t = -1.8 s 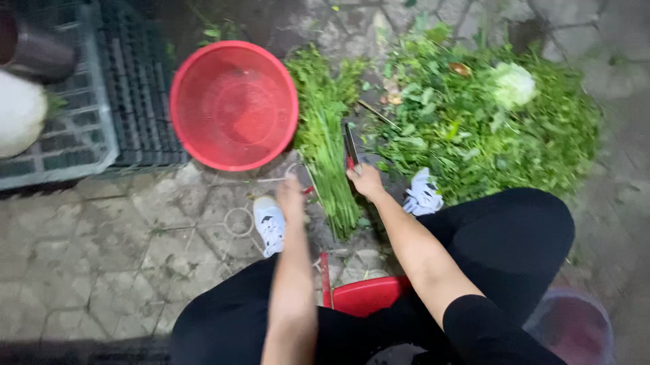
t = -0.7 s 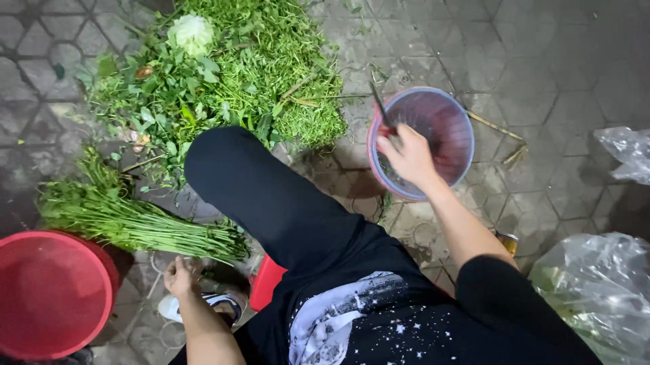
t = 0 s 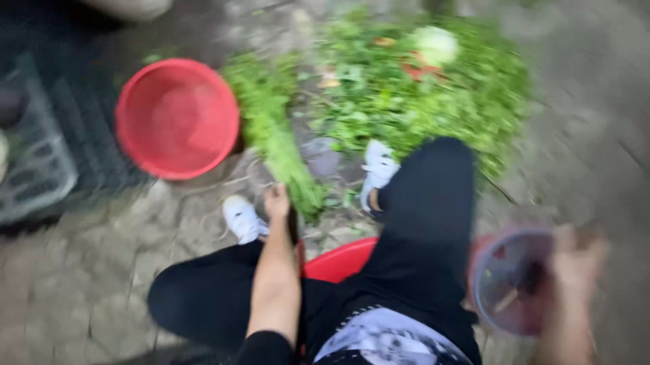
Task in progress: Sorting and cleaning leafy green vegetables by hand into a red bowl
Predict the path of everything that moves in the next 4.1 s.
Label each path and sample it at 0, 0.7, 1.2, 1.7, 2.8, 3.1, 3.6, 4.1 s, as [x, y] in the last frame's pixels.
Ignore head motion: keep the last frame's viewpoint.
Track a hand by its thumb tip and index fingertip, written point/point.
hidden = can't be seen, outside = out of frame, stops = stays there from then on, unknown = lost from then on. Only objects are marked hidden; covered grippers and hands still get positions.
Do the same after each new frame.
bunch of long-stemmed greens: [272, 132] [284, 137] [281, 136] [293, 142] [298, 151] stops
single leafy green stem: hidden hidden hidden hidden [249, 66] [223, 95] [190, 141] [157, 136]
left hand: [282, 181]/[274, 186] [300, 174]/[277, 179] [293, 160]/[286, 168] [283, 171]/[259, 172] [256, 159]/[248, 145] [255, 118]/[253, 108] [203, 139]/[212, 143] [170, 157]/[172, 153]
right hand: [551, 227]/[565, 232] [301, 178]/[317, 154] [302, 178]/[313, 161] [322, 168]/[328, 172] [278, 140]/[274, 136] [262, 141]/[261, 132] [200, 128]/[193, 117] [260, 60]/[264, 54]

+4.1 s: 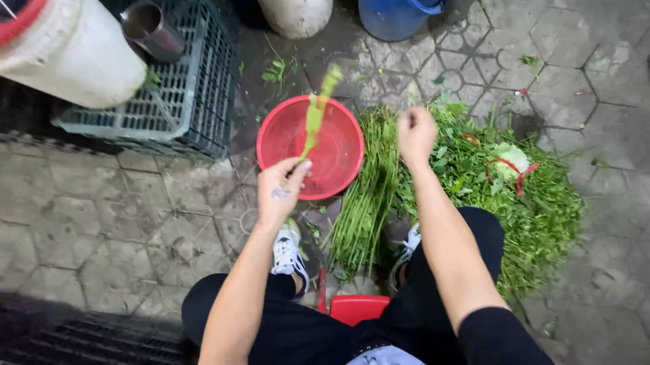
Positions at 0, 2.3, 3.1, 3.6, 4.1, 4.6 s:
red plastic colander bowl: [310, 147] [439, 135] [447, 129] stops
single leafy green stem: [309, 145] [363, 145] [358, 158] [320, 179] [337, 186] [337, 183]
left hand: [310, 165]/[310, 163] [344, 159]/[344, 155] [342, 172]/[344, 167] [317, 185]/[316, 180] [345, 190]/[344, 186] [335, 189]/[334, 187]
right hand: [401, 122]/[405, 118] [438, 177]/[447, 181] [416, 129]/[407, 139] [400, 233]/[392, 214] [366, 179]/[368, 179] [397, 184]/[392, 176]

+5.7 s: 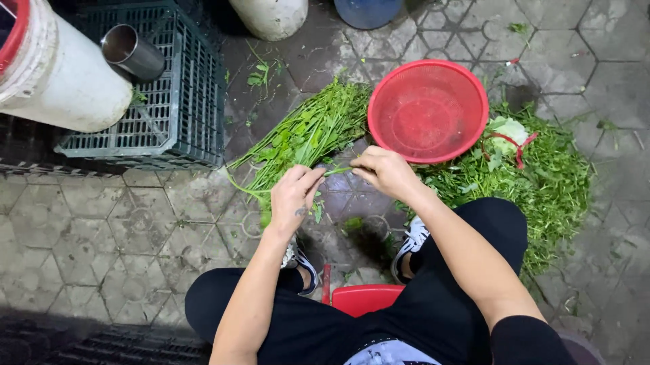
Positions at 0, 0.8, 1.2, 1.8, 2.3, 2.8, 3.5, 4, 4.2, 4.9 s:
single leafy green stem: [323, 174] [328, 170] [342, 171] [340, 176] [321, 182] [321, 171] [346, 168] [340, 158] [340, 163] [339, 157]
left hand: [323, 178]/[324, 173] [324, 179]/[328, 171] [339, 179]/[344, 172] [341, 174]/[345, 170] [320, 165]/[330, 165] [320, 168]/[328, 169] [336, 174]/[339, 172] [337, 163]/[341, 157] [332, 170]/[337, 161] [329, 170]/[333, 164]
right hand: [355, 172]/[351, 163] [450, 94]/[460, 85] [365, 147]/[361, 144] [350, 208]/[351, 206] [356, 183]/[355, 172] [378, 166]/[383, 171] [377, 163]/[374, 155] [456, 67]/[460, 57] [406, 106]/[407, 86] [378, 134]/[375, 127]

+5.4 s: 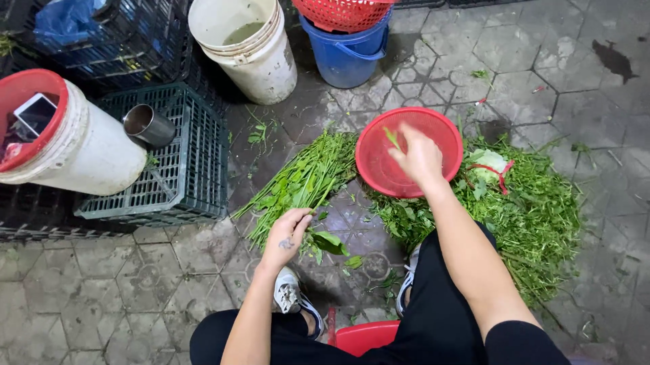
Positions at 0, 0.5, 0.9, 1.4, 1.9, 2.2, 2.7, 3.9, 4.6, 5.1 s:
single leafy green stem: [317, 218] [328, 220] [321, 209] [279, 203] [312, 210] [317, 208] [360, 242] hidden hidden hidden
long green stem with broad leaves: hidden hidden hidden hidden hidden hidden hidden [273, 184] [300, 186] [290, 182]
left hand: [309, 216]/[315, 211] [329, 220]/[339, 217] [315, 199]/[326, 197] [272, 201]/[271, 198] [310, 216]/[308, 215] [314, 214]/[316, 210] [355, 246]/[356, 242] [265, 209]/[275, 203] [300, 195]/[299, 187] [297, 189]/[295, 184]
right hand: [387, 153]/[396, 128] [344, 184]/[338, 183] [328, 202]/[330, 202] [362, 284]/[349, 277] [330, 205]/[325, 201] [325, 205]/[323, 199] [396, 123]/[396, 123] [321, 170]/[320, 168] [309, 199]/[311, 189] [314, 192]/[318, 194]

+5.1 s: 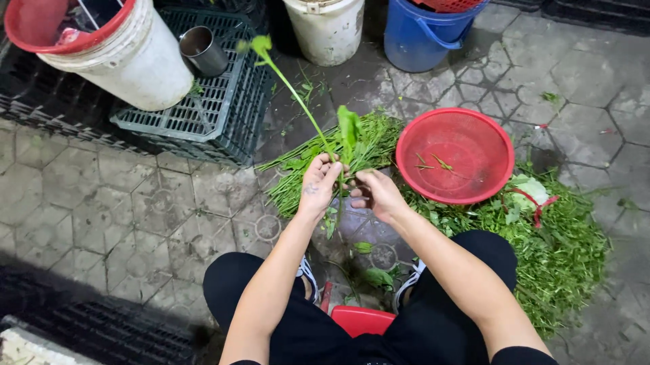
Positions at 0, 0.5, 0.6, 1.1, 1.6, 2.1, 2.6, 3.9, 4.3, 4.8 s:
long green stem with broad leaves: [333, 154] [371, 138] [395, 156] [381, 157] [331, 181] [332, 177] [340, 178] [366, 189] [357, 192] [329, 179]
left hand: [338, 163]/[337, 158] [343, 191]/[340, 181] [347, 199]/[345, 189] [364, 175]/[369, 171] [332, 184]/[331, 179] [331, 181]/[331, 177] [335, 183]/[338, 178] [366, 199]/[369, 196] [360, 184]/[366, 183] [316, 160]/[324, 154]
right hand: [354, 172]/[356, 175] [394, 139]/[395, 127] [408, 132]/[404, 123] [365, 157]/[364, 157] [381, 178]/[379, 167] [378, 169]/[374, 162] [375, 165]/[374, 161] [374, 160]/[376, 158] [363, 187]/[362, 183] [369, 232]/[371, 228]

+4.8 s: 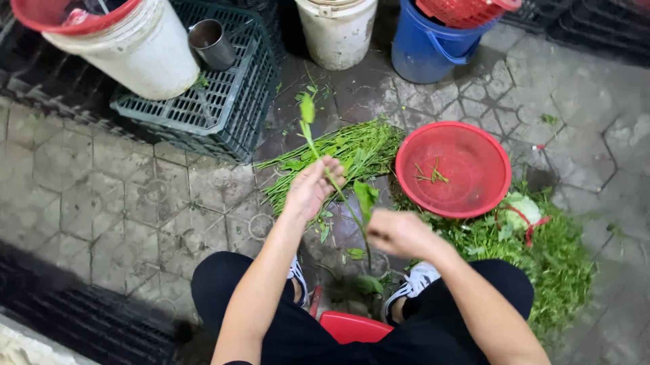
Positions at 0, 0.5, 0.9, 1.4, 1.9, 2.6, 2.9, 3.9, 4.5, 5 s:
long green stem with broad leaves: [333, 182] [339, 181] [342, 179] [324, 181] [354, 190] [351, 194] [365, 190] [293, 169] [354, 193] [340, 195]
left hand: [322, 162]/[330, 157] [336, 179]/[344, 178] [342, 184]/[346, 180] [329, 181]/[329, 178] [348, 194]/[351, 190] [351, 194]/[356, 193] [360, 195]/[365, 191] [284, 156]/[294, 152] [356, 195]/[359, 196] [341, 197]/[343, 194]
right hand: [370, 239]/[372, 235] [367, 207]/[366, 194] [358, 198]/[374, 205] [363, 212]/[364, 206] [366, 193]/[366, 186] [455, 151]/[475, 137] [376, 185]/[374, 178] [367, 268]/[371, 270] [361, 194]/[361, 181] [386, 194]/[385, 189]

